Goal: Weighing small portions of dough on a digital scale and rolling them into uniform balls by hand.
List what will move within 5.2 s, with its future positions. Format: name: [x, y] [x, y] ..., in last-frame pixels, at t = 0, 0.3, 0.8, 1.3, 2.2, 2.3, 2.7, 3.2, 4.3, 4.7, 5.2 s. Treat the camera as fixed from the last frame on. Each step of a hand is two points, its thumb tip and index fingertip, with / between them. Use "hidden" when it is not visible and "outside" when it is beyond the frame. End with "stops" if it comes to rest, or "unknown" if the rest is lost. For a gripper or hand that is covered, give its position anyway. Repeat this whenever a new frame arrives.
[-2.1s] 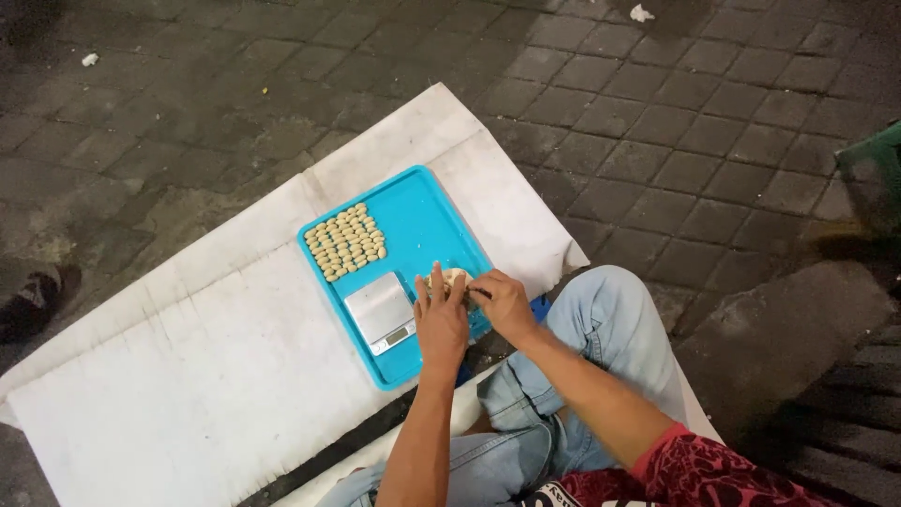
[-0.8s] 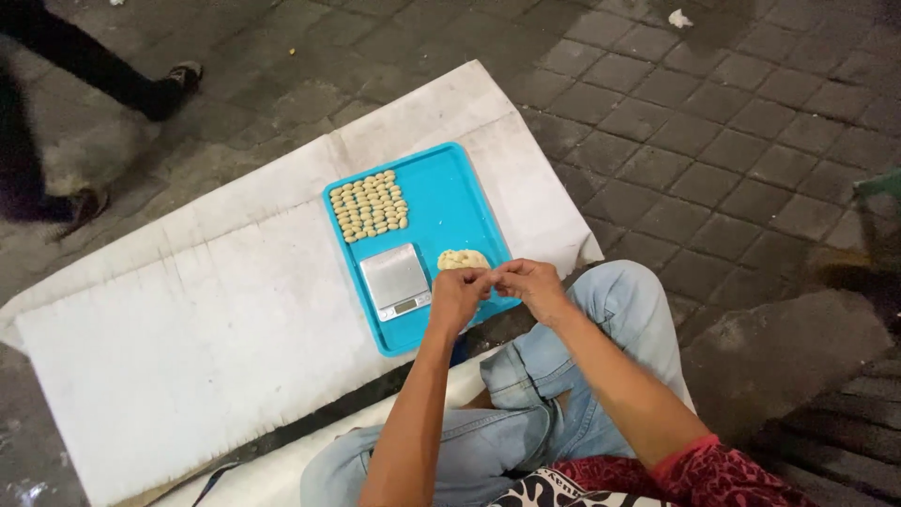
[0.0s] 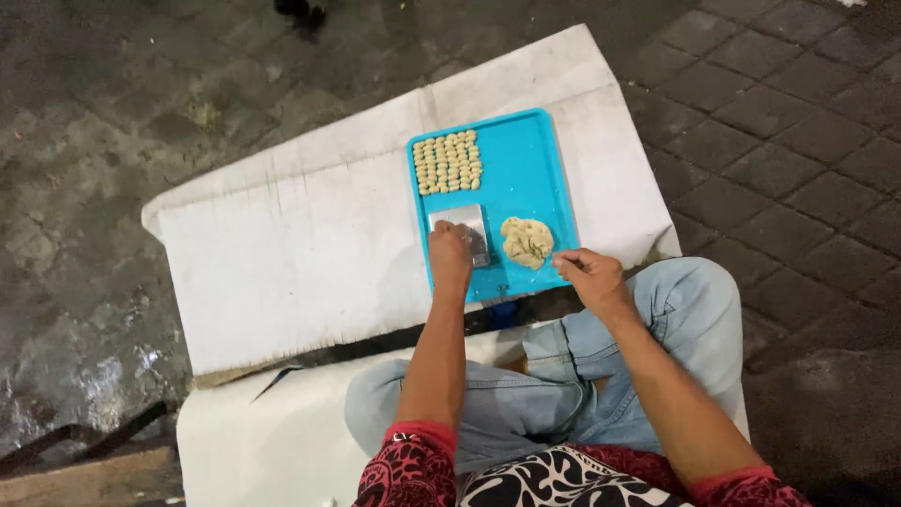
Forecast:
left hand: [470, 243]/[465, 231] [522, 249]/[522, 242] [562, 259]/[559, 253] [555, 259]/[552, 258] [551, 253]/[552, 258] [550, 252]/[552, 260] [551, 253]/[552, 258] [552, 252]/[554, 259] [551, 248]/[536, 227] [541, 238]/[536, 236] [537, 238]/[532, 224]
right hand: [557, 265]/[556, 259] [553, 269]/[555, 250] [551, 272]/[556, 251] [551, 272]/[555, 255] [563, 261]/[561, 256] [561, 259]/[561, 253] [560, 256]/[561, 253] [557, 262]/[561, 252] [561, 250]/[559, 241] [542, 214]/[545, 209] [514, 201]/[513, 194]

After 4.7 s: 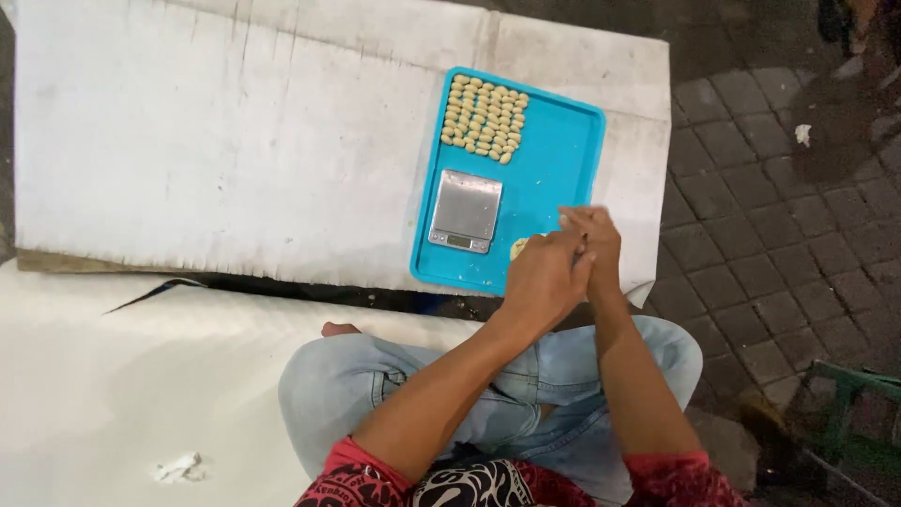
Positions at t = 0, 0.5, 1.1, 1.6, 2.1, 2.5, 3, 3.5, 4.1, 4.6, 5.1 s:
large lump of dough: [521, 249] [521, 249] [521, 249] [521, 249] [521, 249] [536, 250] [555, 252] [534, 239] [530, 237] [528, 231] [546, 233]
small dough piece: hidden hidden [555, 172] [551, 170] [551, 165] [536, 118] [533, 103] [544, 84] stops
left hand: [592, 258]/[580, 251] [589, 256]/[576, 234] [593, 266]/[577, 241] [591, 262]/[576, 238] [589, 265]/[573, 238] [581, 263]/[570, 234] [558, 258]/[550, 233] [529, 261]/[533, 223] [524, 264]/[538, 230] [514, 251]/[528, 215] [558, 254]/[568, 229]
right hand: [565, 217]/[568, 213] [545, 190]/[544, 180] [555, 173]/[561, 174] [555, 177]/[553, 172] [555, 169]/[552, 161] [540, 117]/[543, 119] [542, 123]/[541, 107] [562, 245]/[558, 233] [567, 247]/[563, 239] [553, 242]/[547, 240] [556, 237]/[552, 233]

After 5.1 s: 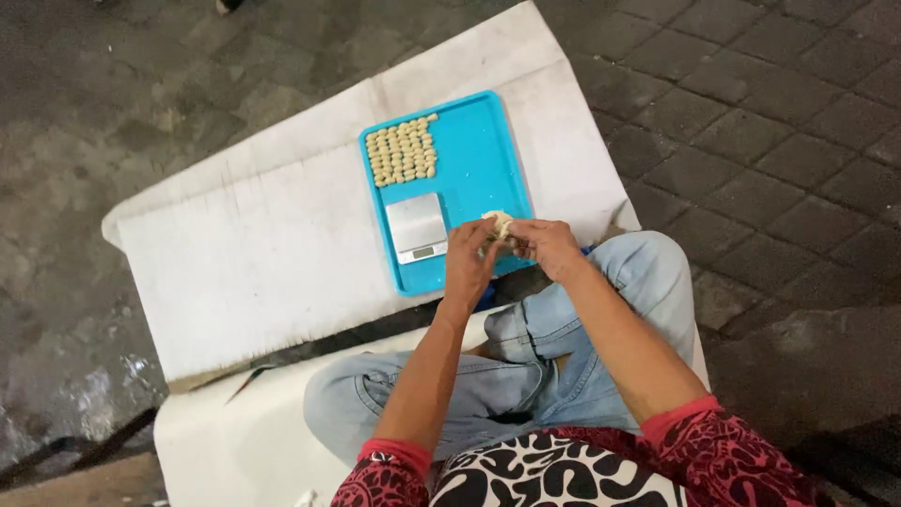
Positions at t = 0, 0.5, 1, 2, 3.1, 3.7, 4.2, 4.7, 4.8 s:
small dough piece: [504, 228] [508, 230] [513, 221] hidden [508, 230] [503, 233] [503, 226] [522, 212] [527, 208]
left hand: [503, 242]/[498, 218] [501, 235]/[504, 227] [489, 230]/[486, 219] [418, 232]/[421, 231] [507, 237]/[505, 230] [500, 227]/[502, 230] [502, 233]/[494, 222] [492, 221]/[478, 202] [459, 193]/[448, 179]
right hand: [509, 228]/[512, 224] [505, 232]/[510, 227] [513, 224]/[517, 216] [511, 231]/[514, 230] [514, 233]/[513, 233] [511, 235]/[511, 229] [508, 237]/[508, 221] [521, 230]/[524, 220] [531, 215]/[534, 209]

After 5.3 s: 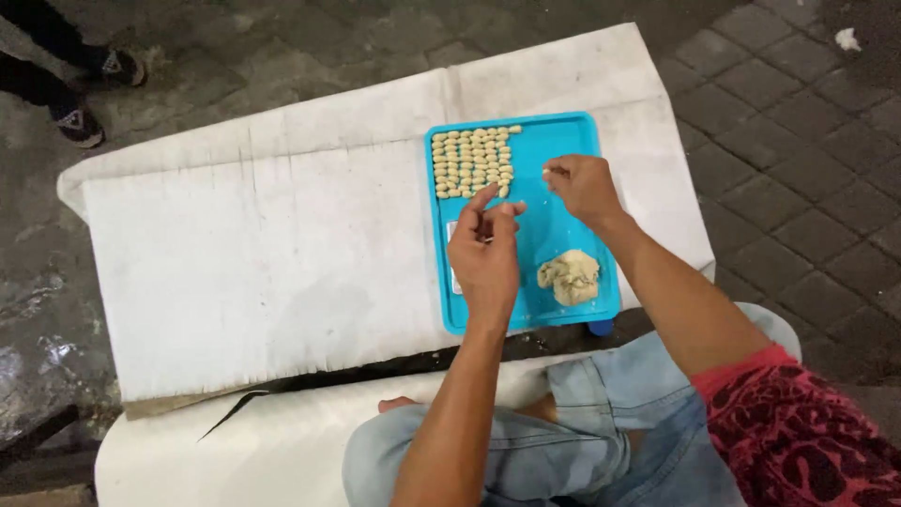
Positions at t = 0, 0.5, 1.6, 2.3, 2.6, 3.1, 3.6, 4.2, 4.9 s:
large lump of dough: [570, 277] [570, 277] [570, 277] [552, 250] [562, 255] [547, 262] [547, 262] [547, 262] [557, 273]
small dough piece: [546, 172] hidden [531, 167] [514, 152] [505, 138] [492, 131] [499, 135] stops
left hand: [505, 208]/[497, 185] [519, 209]/[515, 190] [685, 497]/[734, 493] [564, 285]/[549, 267] [561, 280]/[545, 271] [507, 265]/[499, 253] [527, 271]/[508, 259] [528, 268]/[512, 258] [534, 273]/[541, 253]
right hand: [549, 177]/[548, 166] [535, 182]/[535, 172] [525, 183]/[538, 149] [520, 155]/[521, 149] [512, 141]/[511, 134] [535, 173]/[530, 167] [504, 147]/[501, 141] [503, 146]/[502, 136] [574, 281]/[566, 258]

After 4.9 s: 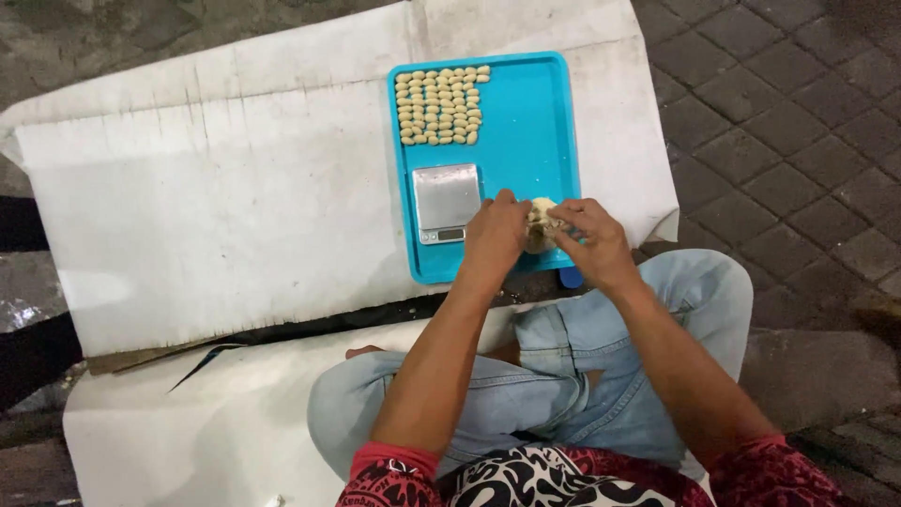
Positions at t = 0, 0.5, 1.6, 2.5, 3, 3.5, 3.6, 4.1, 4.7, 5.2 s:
small dough piece: hidden [533, 216] [544, 211] [554, 199] [546, 198] [537, 235] [535, 242] [526, 280] [528, 278] [510, 271]
left hand: [517, 227]/[524, 206] [521, 219]/[522, 208] [541, 205]/[536, 200] [533, 224]/[535, 222] [543, 203]/[544, 195] [444, 183]/[441, 183] [445, 195]/[435, 194] [527, 279]/[517, 276] [525, 276]/[524, 272] [505, 264]/[504, 256]
right hand: [556, 235]/[549, 211] [543, 225]/[540, 207] [549, 212]/[546, 196] [560, 203]/[560, 199] [548, 205]/[549, 196] [557, 198]/[559, 202] [554, 206]/[552, 211] [536, 290]/[534, 268] [534, 287]/[534, 271] [534, 286]/[527, 272]

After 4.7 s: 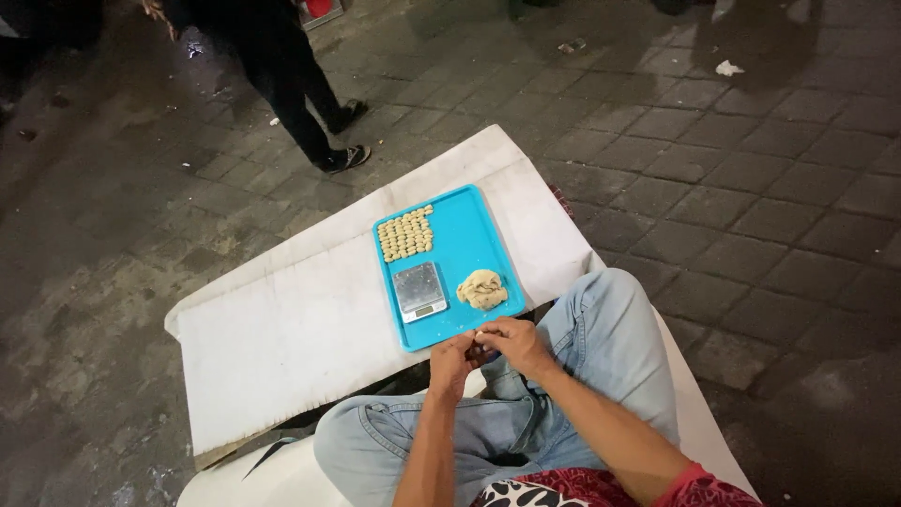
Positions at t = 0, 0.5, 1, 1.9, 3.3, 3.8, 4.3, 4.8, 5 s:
small dough piece: [477, 334] [467, 334] [466, 335] [450, 340] [462, 332] [454, 333] [459, 324] stops
left hand: [474, 333]/[481, 333] [469, 332]/[471, 329] [468, 333]/[471, 334] [448, 339]/[451, 337] [457, 328]/[461, 333] [462, 333]/[462, 360] [455, 326]/[474, 346] [465, 337]/[460, 309] [472, 331]/[467, 316]
right hand: [478, 337]/[479, 327] [476, 335]/[470, 327] [475, 341]/[472, 327] [448, 348]/[451, 333] [455, 344]/[450, 327] [461, 342]/[454, 332] [465, 334]/[453, 327] [467, 308]/[461, 312] [456, 315]/[464, 319]

